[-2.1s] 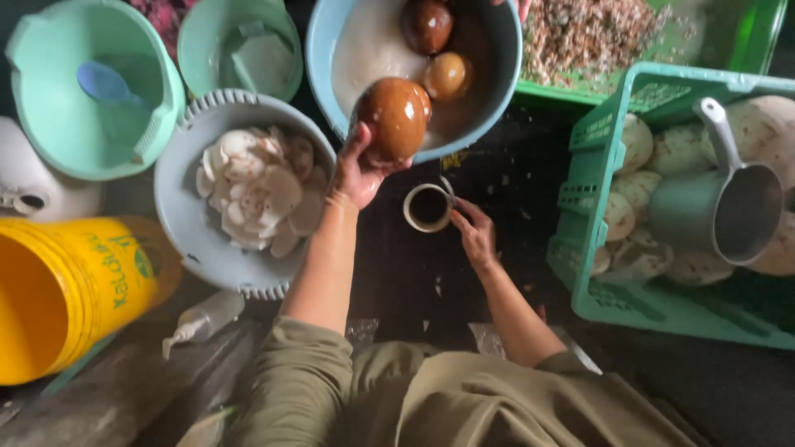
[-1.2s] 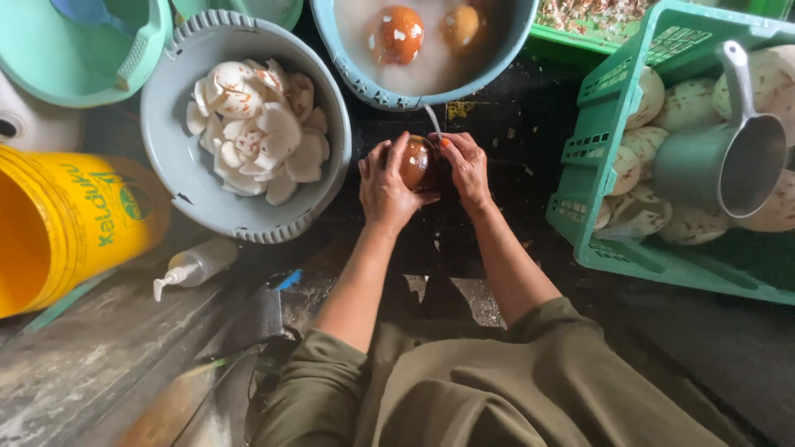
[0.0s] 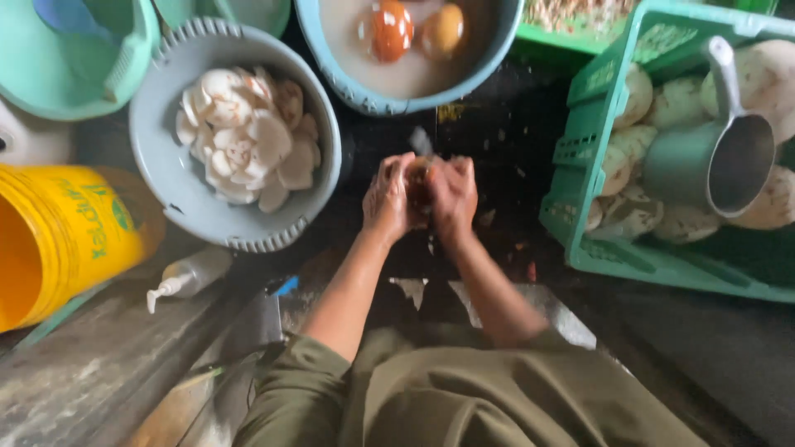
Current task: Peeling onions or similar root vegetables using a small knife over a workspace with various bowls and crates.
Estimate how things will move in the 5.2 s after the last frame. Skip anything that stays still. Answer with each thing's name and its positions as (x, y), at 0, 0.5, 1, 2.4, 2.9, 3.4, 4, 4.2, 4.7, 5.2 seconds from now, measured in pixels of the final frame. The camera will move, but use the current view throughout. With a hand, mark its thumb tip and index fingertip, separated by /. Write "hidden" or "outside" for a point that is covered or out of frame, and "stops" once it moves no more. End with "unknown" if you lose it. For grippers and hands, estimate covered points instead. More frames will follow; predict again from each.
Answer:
brown-skinned round coconut kernel: (419, 184) (423, 189) (422, 181) (424, 179) (418, 178) (424, 170) (422, 175) (427, 169) stops
small metal peeling knife: (421, 144) (439, 142) (436, 143) (440, 132) (405, 153) (437, 134) (414, 140) (442, 127) (434, 128) (451, 125)
left hand: (421, 222)/(415, 156) (425, 229)/(420, 166) (417, 197)/(423, 155) (426, 208)/(415, 154) (427, 210)/(412, 149) (427, 183)/(427, 146) (425, 191)/(428, 139) (427, 180)/(429, 143) (427, 191)/(429, 142) (438, 202)/(435, 146)
right hand: (431, 171)/(439, 169) (437, 164)/(433, 164) (438, 161)/(458, 154) (432, 145)/(436, 147) (418, 172)/(422, 177) (437, 153)/(447, 150) (429, 164)/(429, 152) (444, 149)/(439, 147) (439, 142)/(448, 138) (447, 143)/(439, 150)

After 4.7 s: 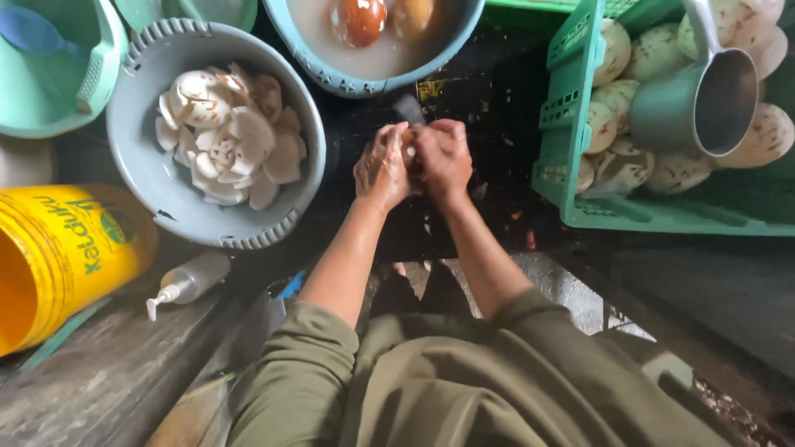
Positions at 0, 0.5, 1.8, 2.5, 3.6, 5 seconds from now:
brown-skinned round coconut kernel: (409, 154) (413, 156) (417, 164) (419, 152) (410, 173) (414, 177)
small metal peeling knife: (411, 113) (427, 108) (423, 124) (425, 108) (406, 144) (430, 134)
left hand: (412, 177)/(408, 127) (423, 186)/(414, 131) (431, 197)/(411, 140) (434, 179)/(400, 122) (406, 180)/(405, 141) (410, 213)/(418, 148)
right hand: (417, 126)/(427, 121) (424, 126)/(418, 134) (424, 140)/(422, 141) (426, 126)/(422, 131) (416, 166)/(415, 154) (429, 148)/(425, 152)

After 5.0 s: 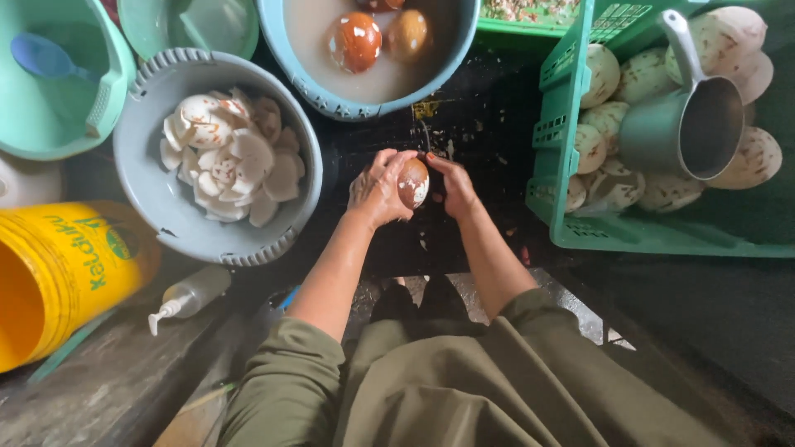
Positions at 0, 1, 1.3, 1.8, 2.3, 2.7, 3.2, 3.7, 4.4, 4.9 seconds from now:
small metal peeling knife: (427, 139) (439, 129) (424, 123) (387, 162) (427, 124) (432, 121) (435, 119) (408, 154) (386, 162) (435, 132)
left hand: (408, 218)/(415, 154) (428, 205)/(395, 138) (422, 199)/(400, 146) (412, 166)/(406, 144) (418, 206)/(407, 146) (417, 208)/(410, 144) (418, 206)/(411, 140) (408, 190)/(417, 146) (403, 207)/(406, 158) (430, 212)/(403, 143)
right hand: (426, 153)/(422, 156) (440, 150)/(436, 147) (423, 144)/(413, 141) (399, 179)/(398, 161) (424, 141)/(420, 137) (428, 138)/(426, 137) (426, 134)/(423, 138) (419, 175)/(420, 161) (398, 176)/(415, 161) (435, 152)/(437, 149)

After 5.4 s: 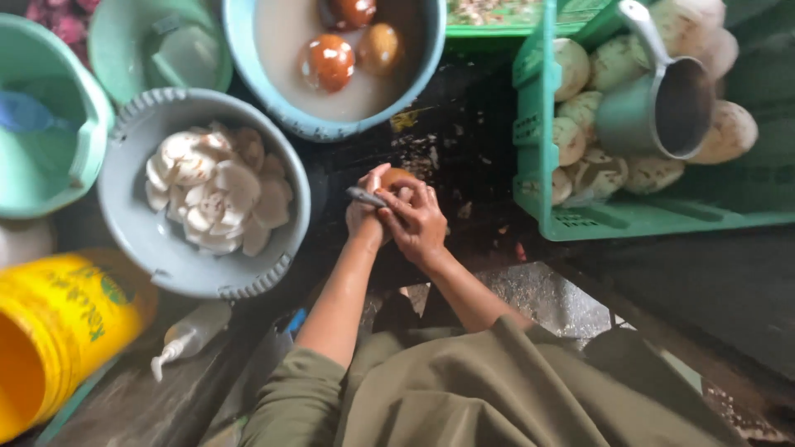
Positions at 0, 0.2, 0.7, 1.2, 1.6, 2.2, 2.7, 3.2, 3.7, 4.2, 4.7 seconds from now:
brown-skinned round coconut kernel: (395, 192) (391, 193) (397, 197) (409, 189) (409, 186) (408, 179) (414, 180) (406, 180) (392, 207) (397, 191) (396, 185)
small metal peeling knife: (366, 196) (399, 147) (411, 164) hidden hidden hidden (430, 153) (420, 151) (476, 36) (415, 152) (407, 139)
left hand: (407, 196)/(390, 170) (405, 226)/(383, 172) (415, 227)/(388, 171) (426, 219)/(399, 163) (427, 216)/(400, 161) (425, 208)/(398, 155) (434, 211)/(403, 157) (426, 210)/(396, 158) (411, 235)/(380, 182) (414, 218)/(389, 170) (413, 214)/(393, 165)
right hand: (380, 209)/(377, 192) (399, 168)/(397, 167) (423, 175)/(421, 178) (459, 193)/(463, 197) (446, 177)/(453, 179) (460, 159)/(457, 172) (437, 173)/(436, 169) (431, 174)/(428, 169) (477, 63)/(468, 59) (423, 180)/(420, 170) (406, 162)/(404, 154)

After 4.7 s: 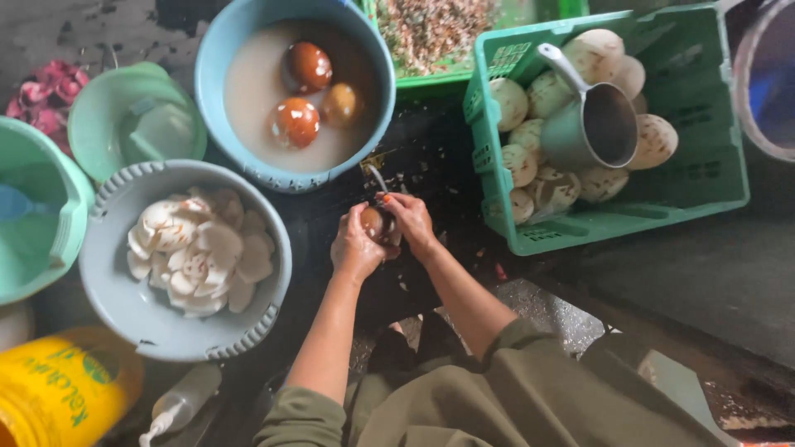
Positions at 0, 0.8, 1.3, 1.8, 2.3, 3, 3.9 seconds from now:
brown-skinned round coconut kernel: (374, 223) (383, 226) (374, 224) (374, 228) (381, 219) (382, 222) (372, 203)
small metal peeling knife: (379, 181) (390, 184) (376, 183) (354, 205) (380, 172) (383, 177) (387, 179)
left hand: (393, 248)/(369, 207) (395, 253)/(375, 205) (373, 238)/(373, 205) (382, 252)/(371, 204) (395, 249)/(372, 197) (395, 254)/(372, 199) (386, 229)/(362, 176)
right hand: (381, 202)/(378, 195) (394, 196)/(389, 200) (383, 204)/(385, 201) (370, 220)/(372, 215) (379, 190)/(377, 194) (381, 193)/(379, 193) (394, 194)/(394, 191)

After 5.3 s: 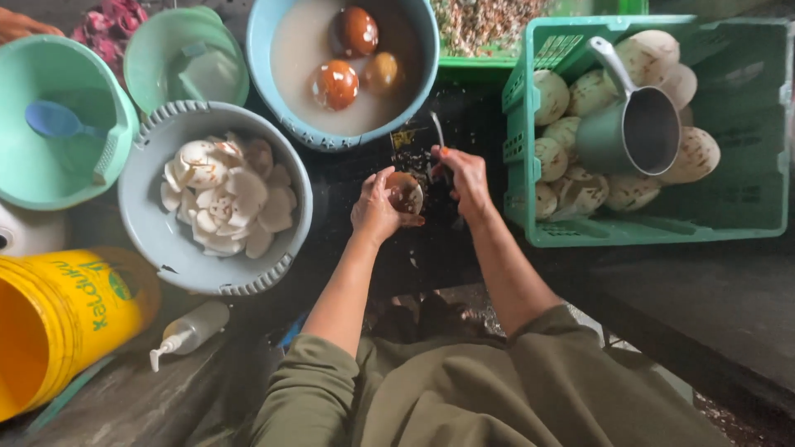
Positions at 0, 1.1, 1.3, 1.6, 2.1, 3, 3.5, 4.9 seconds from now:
small metal peeling knife: (439, 133) (374, 186) (404, 153) (412, 155) (382, 181) (404, 152) (407, 154) (394, 165)
left hand: (425, 224)/(392, 171) (405, 197)/(402, 178) (412, 227)/(403, 175) (410, 216)/(404, 167) (402, 199)/(400, 171) (412, 198)/(409, 167) (413, 227)/(407, 176) (420, 232)/(402, 185)
right hand: (438, 148)/(435, 154) (389, 202)/(385, 184) (407, 167)/(405, 164) (416, 177)/(417, 175) (396, 191)/(399, 194) (411, 173)/(410, 170) (412, 168)/(412, 170) (401, 178)/(404, 172)

